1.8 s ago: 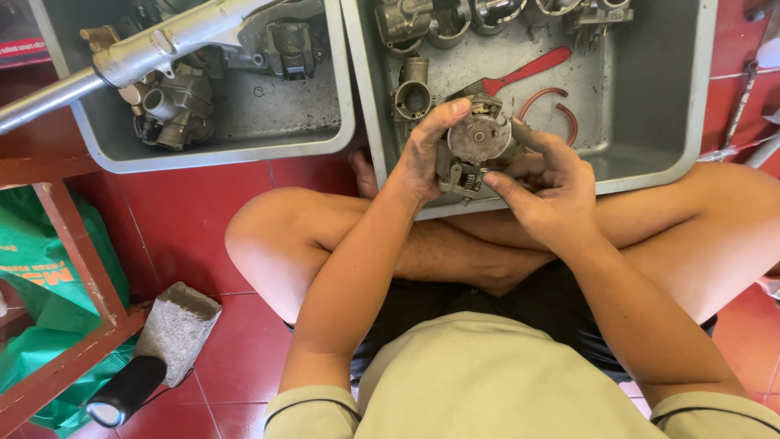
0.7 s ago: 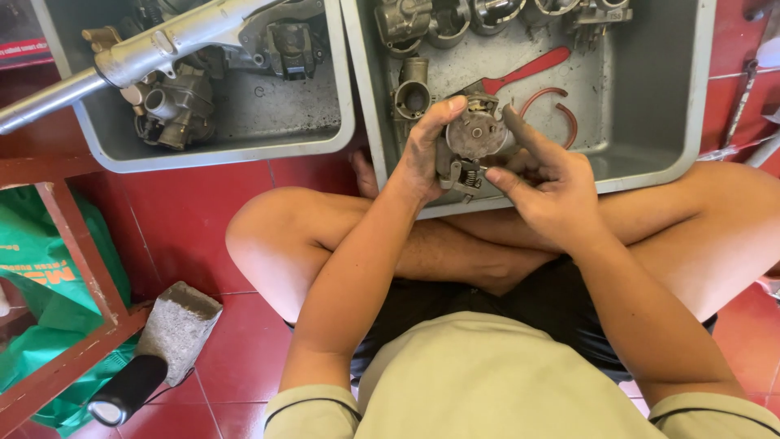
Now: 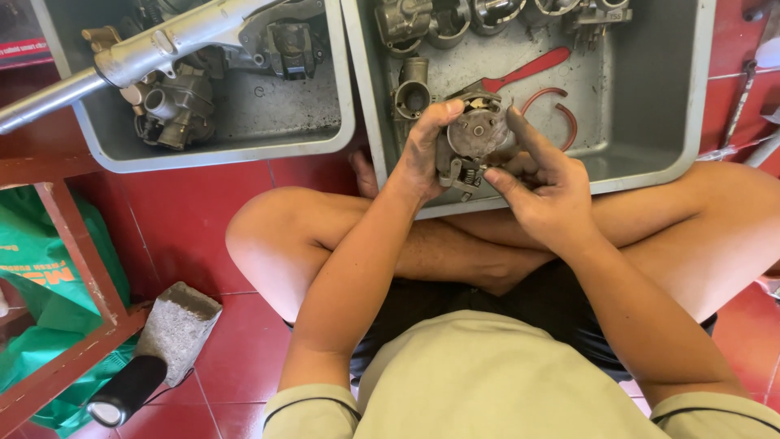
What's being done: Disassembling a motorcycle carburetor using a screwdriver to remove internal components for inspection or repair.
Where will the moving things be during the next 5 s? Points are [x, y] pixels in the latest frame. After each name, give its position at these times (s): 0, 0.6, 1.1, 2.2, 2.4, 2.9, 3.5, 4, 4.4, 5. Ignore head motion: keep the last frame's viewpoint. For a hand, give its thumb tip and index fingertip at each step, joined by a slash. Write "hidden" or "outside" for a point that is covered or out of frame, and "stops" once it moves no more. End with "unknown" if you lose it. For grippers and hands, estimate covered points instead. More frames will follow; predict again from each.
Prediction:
left hand: [463, 98]/[492, 106] [465, 88]/[496, 106] [467, 103]/[494, 111] [472, 87]/[503, 103] [473, 86]/[503, 104] [438, 77]/[489, 94] [440, 77]/[490, 106] [445, 73]/[494, 115] [451, 82]/[488, 102] [455, 92]/[488, 96]
right hand: [491, 173]/[512, 116] [492, 172]/[514, 118] [501, 172]/[514, 107] [497, 173]/[516, 94] [495, 174]/[515, 94] [482, 172]/[507, 103] stops

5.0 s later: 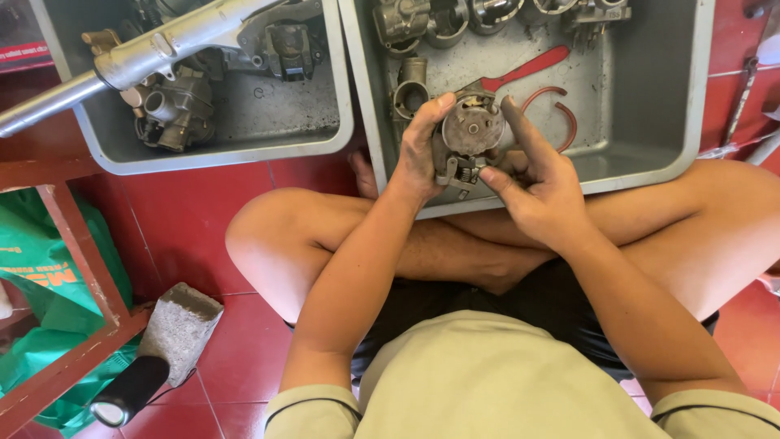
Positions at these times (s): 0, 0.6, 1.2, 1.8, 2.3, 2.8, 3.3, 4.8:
left hand: [454, 92]/[486, 96] [454, 105]/[486, 100] [453, 100]/[481, 99] [456, 90]/[486, 99] [451, 90]/[482, 101] [444, 90]/[471, 101] [446, 88]/[474, 98] [453, 91]/[478, 100]
right hand: [489, 171]/[508, 104] [487, 175]/[509, 108] [488, 171]/[507, 102] [492, 171]/[509, 102] [489, 171]/[514, 103] [487, 170]/[510, 102] [486, 172]/[512, 108] [479, 171]/[500, 118]

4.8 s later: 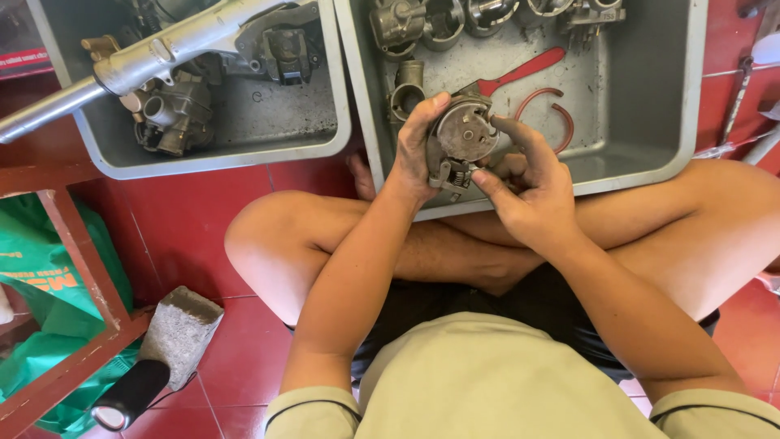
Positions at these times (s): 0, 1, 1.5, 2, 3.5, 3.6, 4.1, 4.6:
carburetor with round cap and spring: [462, 139] [479, 129] [446, 150] [451, 168] [429, 98] [433, 99] [434, 104] [421, 103]
red-handled screwdriver: hidden hidden hidden hidden [491, 151] [488, 157] [481, 165] hidden
left hand: [450, 93]/[474, 102] [471, 84]/[502, 101] [419, 99]/[455, 92] [429, 110]/[473, 116] [408, 72]/[451, 61] [411, 59]/[447, 46] [392, 64]/[450, 62] [413, 77]/[418, 75]
right hand: [476, 172]/[496, 120] [501, 162]/[494, 90] [475, 196]/[477, 119] [485, 210]/[480, 136] [491, 151]/[484, 145] [493, 139]/[487, 129] [491, 172]/[489, 154] [479, 134]/[464, 151]

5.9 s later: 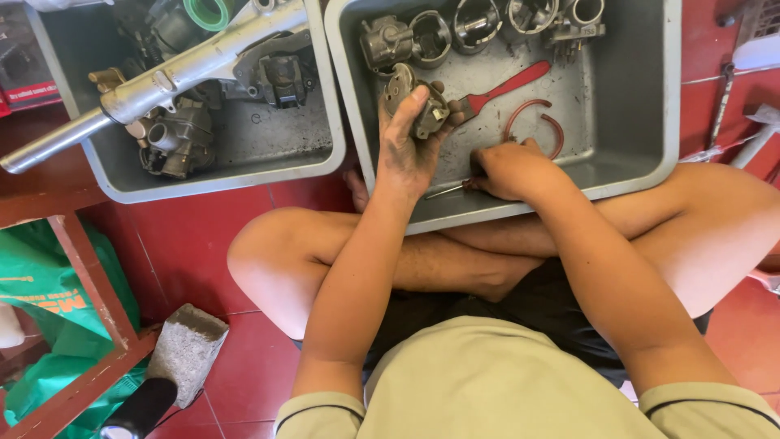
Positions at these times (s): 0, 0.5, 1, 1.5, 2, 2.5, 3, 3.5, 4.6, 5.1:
carburetor with round cap and spring: [417, 105] [402, 105] [398, 104] [396, 105] [411, 107] [415, 104] [423, 113] [414, 108] stops
red-handled screwdriver: [464, 185] [492, 150] [493, 148] [494, 157] [496, 154] hidden hidden hidden hidden hidden
left hand: [423, 90]/[421, 76] [402, 83]/[411, 92] [415, 93]/[387, 75] [435, 107]/[358, 72] [455, 112]/[378, 73] [449, 110]/[398, 63] [456, 113]/[406, 70] [448, 108]/[398, 72] [449, 107]/[397, 73] [438, 102]/[395, 74]
right hand: [467, 184]/[485, 175] [512, 166]/[503, 158] [513, 166]/[492, 152] [485, 165]/[495, 160] [480, 163]/[492, 160] [473, 152]/[471, 149] [462, 155]/[455, 151] [482, 133]/[459, 154] [468, 130]/[458, 160] [468, 130]/[460, 160]

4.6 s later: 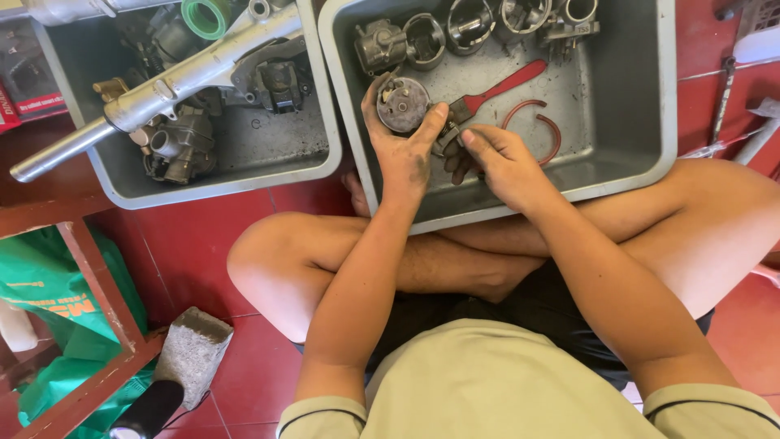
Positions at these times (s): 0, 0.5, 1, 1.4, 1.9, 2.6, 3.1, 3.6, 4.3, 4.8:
left hand: [442, 109]/[390, 77] [431, 105]/[389, 78] [412, 101]/[387, 80] [411, 100]/[383, 81] [411, 98]/[384, 81] [416, 101]/[386, 88] [434, 97]/[386, 90] [424, 88]/[388, 87] stops
right hand: [462, 132]/[453, 161] [462, 132]/[455, 162] [462, 133]/[451, 163] [470, 122]/[450, 156] [465, 124]/[453, 158] [457, 136]/[472, 139] [462, 135]/[464, 130] [467, 123]/[457, 138] stops

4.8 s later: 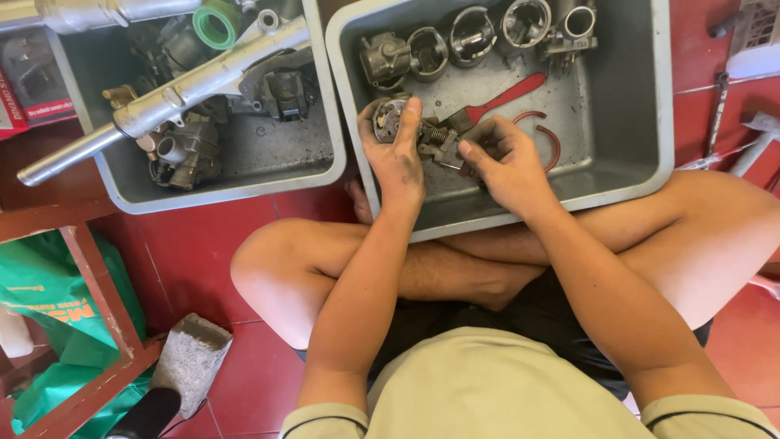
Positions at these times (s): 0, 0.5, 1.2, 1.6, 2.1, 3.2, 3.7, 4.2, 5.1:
carburetor with round cap and spring: [411, 127] [413, 126] [403, 127] [404, 127] [406, 133] [421, 151] [417, 141] [404, 130] [413, 124]
left hand: [423, 98]/[390, 99] [433, 97]/[394, 98] [424, 101]/[390, 100] [416, 103]/[381, 103] [429, 123]/[386, 106] [457, 154]/[407, 132] [450, 130]/[400, 115] [414, 97]/[380, 101] [427, 100]/[396, 97]
right hand: [455, 143]/[462, 144] [455, 149]/[469, 139] [459, 142]/[447, 161] [460, 141]/[448, 162] [460, 159]/[466, 144] [464, 163]/[471, 157] [466, 153]/[474, 148] [465, 138]/[447, 170] [458, 150]/[471, 138]

